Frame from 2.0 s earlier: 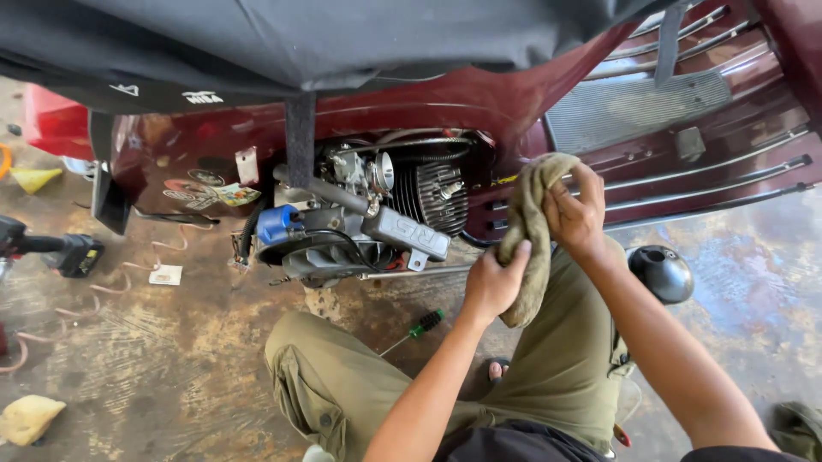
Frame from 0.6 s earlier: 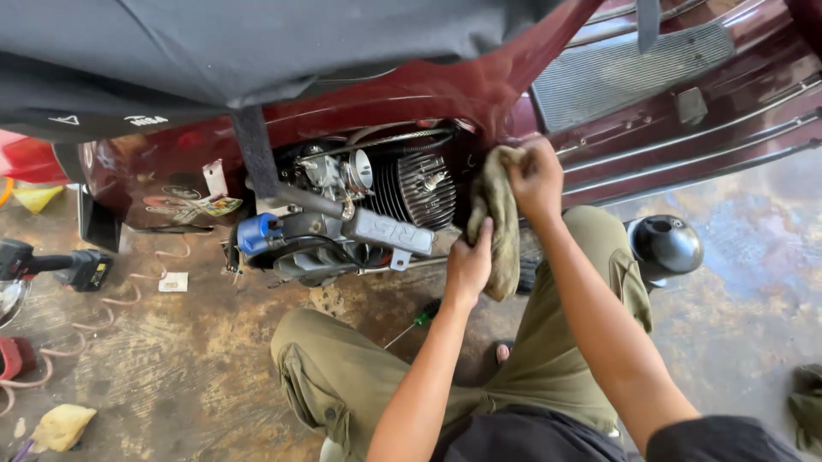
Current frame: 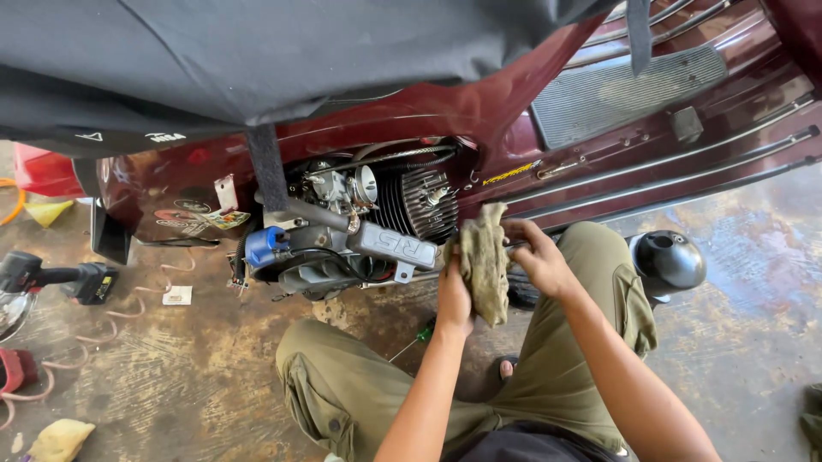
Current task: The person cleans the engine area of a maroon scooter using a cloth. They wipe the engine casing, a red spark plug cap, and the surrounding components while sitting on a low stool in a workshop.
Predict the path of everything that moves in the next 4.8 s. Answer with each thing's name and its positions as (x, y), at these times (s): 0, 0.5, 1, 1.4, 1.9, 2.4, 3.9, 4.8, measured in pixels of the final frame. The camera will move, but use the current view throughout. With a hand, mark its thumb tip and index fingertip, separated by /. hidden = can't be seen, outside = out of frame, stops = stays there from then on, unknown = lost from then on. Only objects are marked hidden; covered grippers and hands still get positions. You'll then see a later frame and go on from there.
olive-green cleaning cloth: (484, 262) (485, 260) (481, 265) (474, 253) (478, 240) (499, 238) (475, 208) (476, 229)
left hand: (458, 238)/(474, 244) (450, 239)/(464, 240) (458, 273)/(449, 270) (456, 263)/(454, 257) (464, 250)/(460, 245) (499, 259)/(479, 233) (475, 244)/(470, 241) (474, 244)/(475, 235)
right hand: (510, 256)/(501, 228) (516, 243)/(497, 217) (515, 230)/(507, 230) (471, 253)/(477, 226) (471, 219)/(471, 199) (511, 243)/(524, 203) (476, 211)/(462, 181) (477, 201)/(457, 175)

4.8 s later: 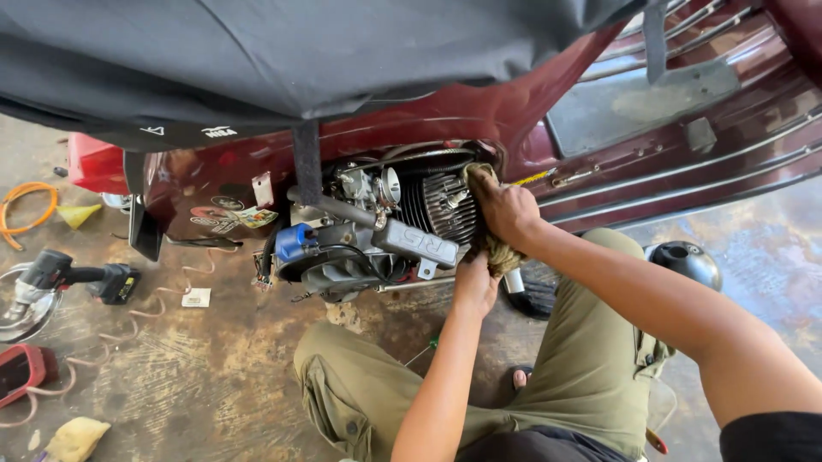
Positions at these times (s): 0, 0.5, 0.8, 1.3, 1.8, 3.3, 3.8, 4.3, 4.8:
olive-green cleaning cloth: (491, 231) (517, 250) (517, 239) (496, 206) (503, 222) (489, 278) (470, 289) (482, 276) (476, 285)
left hand: (489, 245)/(489, 237) (510, 264)/(513, 243) (518, 268)/(515, 251) (510, 240)/(497, 234) (508, 257)/(500, 248) (473, 274)/(457, 276) (434, 278)/(447, 270) (453, 280)/(428, 282) (456, 285)/(438, 280)
right hand: (493, 204)/(473, 178) (537, 236)/(522, 231) (519, 231)/(509, 210) (513, 171)/(500, 162) (522, 203)/(513, 199) (526, 231)/(522, 232) (488, 334)/(498, 284) (521, 269)/(527, 246) (518, 273)/(517, 257)

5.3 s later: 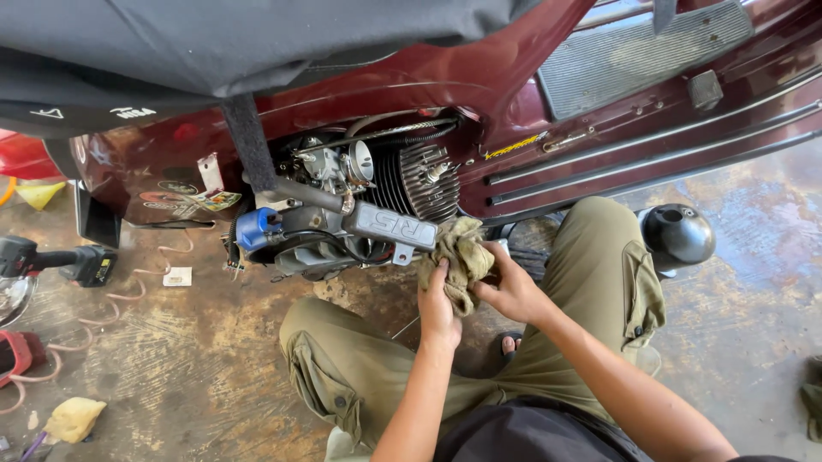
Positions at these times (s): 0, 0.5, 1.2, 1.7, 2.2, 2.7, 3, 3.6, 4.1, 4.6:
olive-green cleaning cloth: (460, 258) (481, 245) (491, 249) (495, 228) (468, 165) (415, 144) (412, 151) (418, 146) (415, 139) (407, 143)
left hand: (443, 260)/(436, 252) (454, 255)/(445, 241) (484, 245)/(473, 230) (512, 237)/(490, 208) (428, 271)/(438, 245) (340, 288)/(362, 271) (327, 317)/(342, 297) (302, 324)/(318, 303) (291, 319)/(308, 299) (269, 327)/(289, 307)
right hand: (474, 287)/(476, 244) (504, 263)/(506, 210) (503, 284)/(516, 222) (524, 257)/(525, 224) (478, 190)/(477, 182) (417, 169)/(412, 158) (410, 183)/(417, 160) (424, 176)/(400, 152) (409, 153)/(428, 144) (418, 166)/(384, 145)

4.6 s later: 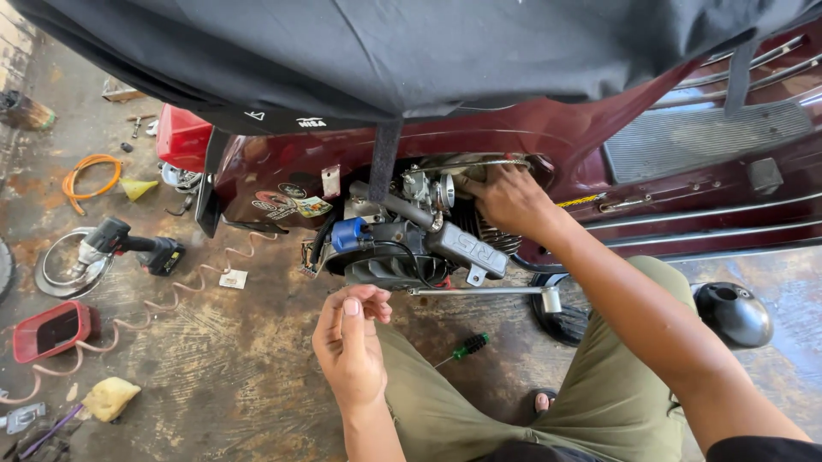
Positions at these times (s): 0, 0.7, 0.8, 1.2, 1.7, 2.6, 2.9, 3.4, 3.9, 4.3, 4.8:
olive-green cleaning cloth: (475, 173) (477, 172) (477, 169) (476, 184) (485, 200) (469, 195) (475, 171) (483, 166) (475, 174) (478, 172) (501, 186)
left hand: (352, 306)/(370, 292) (350, 312)/(367, 298) (347, 312)/(363, 298) (341, 320)/(360, 306) (354, 310)/(361, 292) (329, 276)/(332, 244) (326, 283)/(329, 256) (320, 282)/(325, 254) (323, 290)/(331, 260) (331, 286)/(340, 257) (324, 289)/(337, 256)
right hand: (481, 195)/(455, 172) (484, 185)/(483, 172) (480, 183)/(477, 172) (477, 194)/(465, 177) (480, 184)/(459, 175) (456, 186)/(449, 173) (435, 188)/(426, 184) (443, 184)/(437, 164) (455, 194)/(450, 175) (453, 195)/(455, 179) (496, 223)/(500, 225)

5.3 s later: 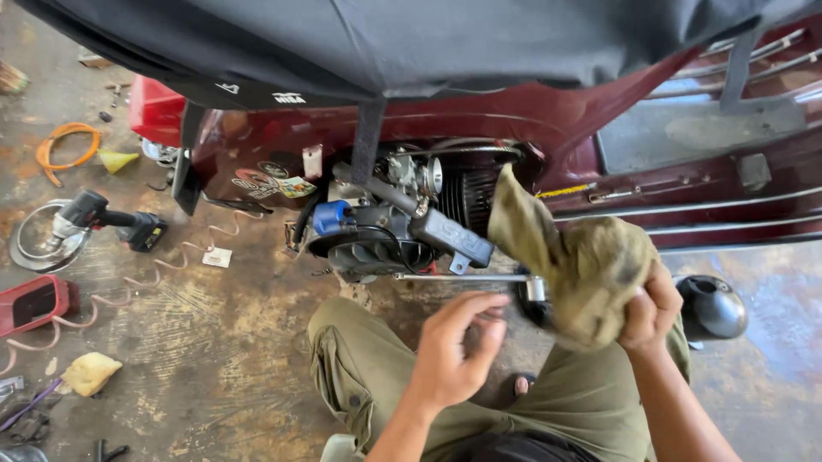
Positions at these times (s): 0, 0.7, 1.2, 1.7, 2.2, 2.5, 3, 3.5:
olive-green cleaning cloth: (578, 267) (558, 295) (556, 284) (544, 278) (505, 233) (519, 241) stops
left hand: (505, 328)/(510, 296) (539, 253)/(540, 257) (567, 283)/(537, 241) (501, 272)/(489, 252) (502, 240)/(526, 259) (502, 214)/(523, 231) (501, 219)/(517, 229) (499, 221)/(514, 227)
right hand: (632, 292)/(618, 273) (568, 274)/(552, 230) (577, 249)/(558, 242) (592, 251)/(597, 236) (468, 193)/(475, 190) (470, 171)/(459, 152) (473, 180)/(455, 167) (466, 182)/(464, 152)

